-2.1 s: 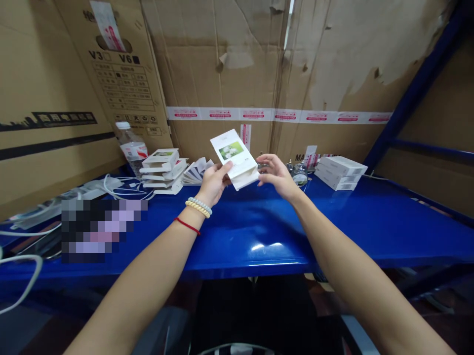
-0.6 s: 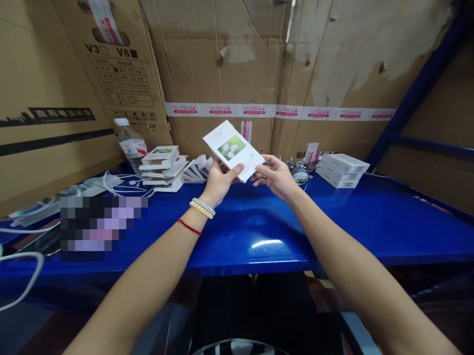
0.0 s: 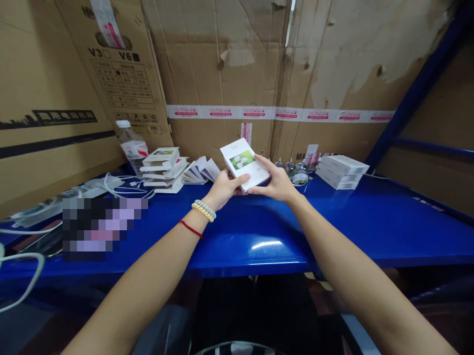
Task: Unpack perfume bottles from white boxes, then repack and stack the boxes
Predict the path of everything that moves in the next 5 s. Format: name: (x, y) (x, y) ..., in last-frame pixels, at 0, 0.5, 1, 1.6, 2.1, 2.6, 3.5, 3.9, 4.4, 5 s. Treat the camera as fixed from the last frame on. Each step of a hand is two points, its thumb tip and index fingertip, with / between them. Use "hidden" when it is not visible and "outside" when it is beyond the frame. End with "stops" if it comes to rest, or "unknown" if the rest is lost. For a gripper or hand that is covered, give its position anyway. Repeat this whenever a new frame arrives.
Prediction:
white perfume box with green flower picture: (244, 165) (248, 165) (255, 186) (254, 187) (255, 196) stops
folded white cardboard insert: hidden hidden (213, 170) (213, 169) (222, 140) (272, 149) (265, 154) (266, 155) (264, 157) (282, 149)
left hand: (251, 175)/(245, 169) (253, 185)/(247, 171) (208, 180)/(211, 173) (209, 176)/(213, 179) (213, 161)/(217, 164) (248, 179)/(254, 182) (244, 170)/(249, 149) (242, 171)/(250, 150) (240, 172)/(253, 159) (245, 182)/(238, 160)
right hand: (249, 192)/(253, 157) (253, 182)/(251, 168) (261, 204)/(252, 192) (259, 206)/(251, 194) (262, 175)/(252, 174) (279, 154)/(269, 153) (280, 156)/(268, 164) (285, 155)/(266, 162) (280, 155)/(271, 172) (296, 144)/(277, 144)

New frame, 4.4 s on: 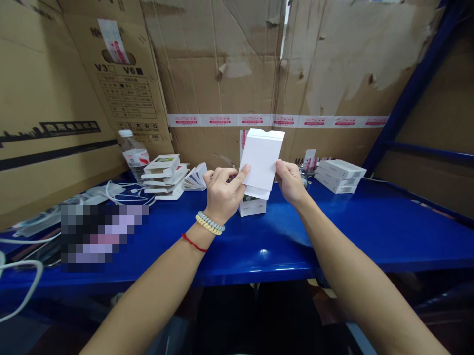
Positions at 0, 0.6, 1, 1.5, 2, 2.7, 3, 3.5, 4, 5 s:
white perfume box with green flower picture: (253, 203) (253, 203) (249, 196) (244, 194) (246, 190) (252, 197) (253, 200) (253, 199) (252, 197) (250, 191)
folded white cardboard insert: (261, 164) (280, 155) (265, 162) (259, 161) (276, 151) (264, 158) (264, 160) (255, 167) (253, 181) (249, 177)
left hand: (239, 178)/(252, 166) (244, 188)/(237, 166) (237, 185)/(236, 171) (249, 184)/(237, 170) (243, 182)/(238, 180) (253, 200)/(253, 180) (249, 202)/(252, 185) (249, 201)/(253, 184) (247, 200)/(252, 183) (247, 196)/(240, 178)
right hand: (277, 162)/(269, 178) (293, 150)/(275, 150) (277, 157)/(261, 162) (268, 163)/(261, 165) (285, 156)/(276, 154) (274, 164)/(265, 155) (275, 165)/(265, 155) (263, 174)/(259, 166) (263, 173)/(259, 161) (261, 177)/(264, 171)

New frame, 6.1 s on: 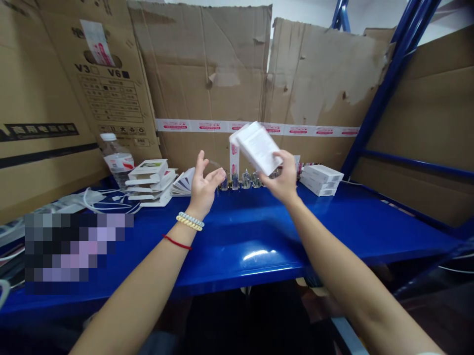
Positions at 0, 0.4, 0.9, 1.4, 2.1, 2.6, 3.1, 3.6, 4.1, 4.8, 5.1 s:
white perfume box with green flower picture: (257, 149) (328, 149) (321, 164) (325, 166) stops
white perfume box with green flower picture: (148, 169) (148, 169) (148, 169) (148, 169) (151, 168) (165, 147) (248, 164) (236, 192) (236, 196) (233, 213) (233, 213)
left hand: (223, 172)/(203, 150) (209, 173)/(200, 157) (204, 177)/(198, 167) (182, 179)/(178, 173) (164, 177)/(139, 170) (180, 167)/(156, 153) (238, 194)/(224, 169) (198, 180)/(198, 178) (196, 183)/(193, 176) (184, 186)/(188, 182) (184, 182)/(186, 177)
right hand: (262, 172)/(272, 153) (323, 161)/(335, 154) (319, 166)/(333, 160) (263, 164)/(267, 156) (258, 178)/(260, 171) (248, 178)/(251, 171) (245, 174)/(246, 170) (242, 207)/(237, 197) (243, 206)/(239, 197) (240, 209)/(239, 204) (239, 209)/(240, 203)

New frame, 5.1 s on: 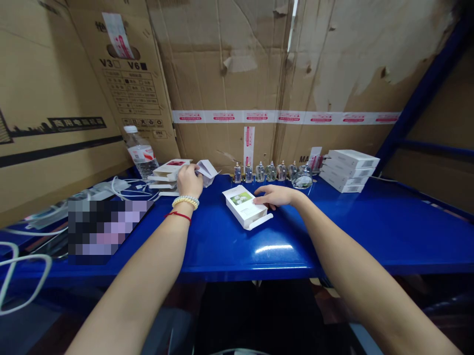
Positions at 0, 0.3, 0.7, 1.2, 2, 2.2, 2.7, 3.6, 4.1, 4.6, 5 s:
white perfume box with green flower picture: (246, 206) (246, 207) (246, 207) (246, 207) (246, 209) (247, 208) (253, 179) (241, 162) (241, 160) stops
folded white cardboard insert: (207, 172) (217, 152) (256, 159) (234, 159) (212, 204) (210, 212) stops
left hand: (198, 173)/(201, 169) (205, 164)/(205, 161) (239, 174)/(240, 175) (227, 168)/(227, 171) (218, 197)/(202, 200) (227, 219)/(230, 202) (249, 190)/(232, 163) (233, 172)/(229, 154) (238, 174)/(232, 155) (243, 175)/(232, 157) (248, 188)/(237, 165)
right hand: (252, 203)/(253, 197) (252, 177)/(252, 183) (269, 154)/(261, 164) (250, 181)/(251, 176) (244, 217)/(239, 192) (256, 222)/(243, 192) (268, 194)/(257, 183) (255, 175)/(253, 160) (255, 170)/(256, 161) (254, 174)/(257, 161) (255, 175)/(259, 160)

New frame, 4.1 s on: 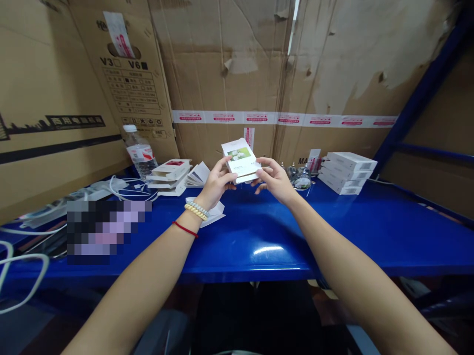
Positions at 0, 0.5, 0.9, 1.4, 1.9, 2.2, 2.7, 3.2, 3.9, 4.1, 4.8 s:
white perfume box with green flower picture: (241, 161) (241, 160) (244, 160) (259, 184) (263, 184) stops
folded white cardboard insert: (211, 212) (211, 212) (211, 212) (211, 212) (213, 196) (214, 184) (241, 166) (245, 176) (243, 179) (241, 179) (247, 180)
left hand: (238, 175)/(231, 156) (242, 176)/(232, 158) (247, 188)/(236, 166) (214, 189)/(208, 181) unknown
right hand: (255, 171)/(256, 162) (254, 175)/(256, 162) (254, 176)/(258, 161) (262, 198)/(257, 182) (265, 174)/(271, 159) (274, 164)/(273, 176) (259, 158)/(237, 172) (253, 169)/(240, 161) (251, 170)/(241, 160) (253, 169)/(239, 167) (253, 172)/(244, 171)

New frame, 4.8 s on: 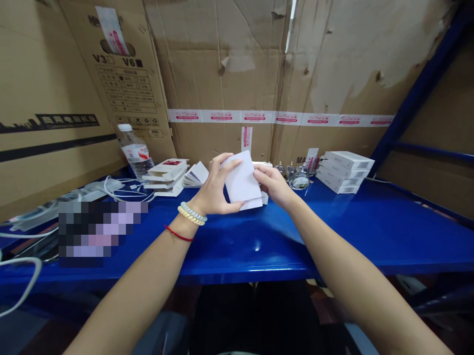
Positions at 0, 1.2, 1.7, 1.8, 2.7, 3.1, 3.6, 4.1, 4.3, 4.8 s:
white perfume box with green flower picture: (263, 185) (263, 185) (244, 192) (241, 192) (255, 212) (252, 198) (250, 200) (250, 200) (250, 198) (247, 193)
folded white cardboard insert: (243, 180) (291, 144) (264, 157) (262, 157) (257, 170) (263, 165) (252, 166) (250, 174) (248, 175) (246, 174)
left hand: (241, 203)/(244, 162) (241, 184)/(235, 167) (257, 195)/(243, 172) (251, 190)/(239, 171) (258, 203)/(252, 177) (254, 201)/(242, 183) (253, 201)/(243, 177) (251, 199)/(240, 172) (250, 199)/(240, 169) (245, 196)/(234, 175)
right hand: (251, 172)/(242, 171) (296, 149)/(290, 145) (273, 157)/(268, 157) (272, 158)/(266, 158) (265, 174)/(259, 169) (269, 166)/(267, 163) (262, 170)/(261, 162) (258, 181)/(259, 176) (260, 173)/(259, 165) (261, 177)/(261, 171)

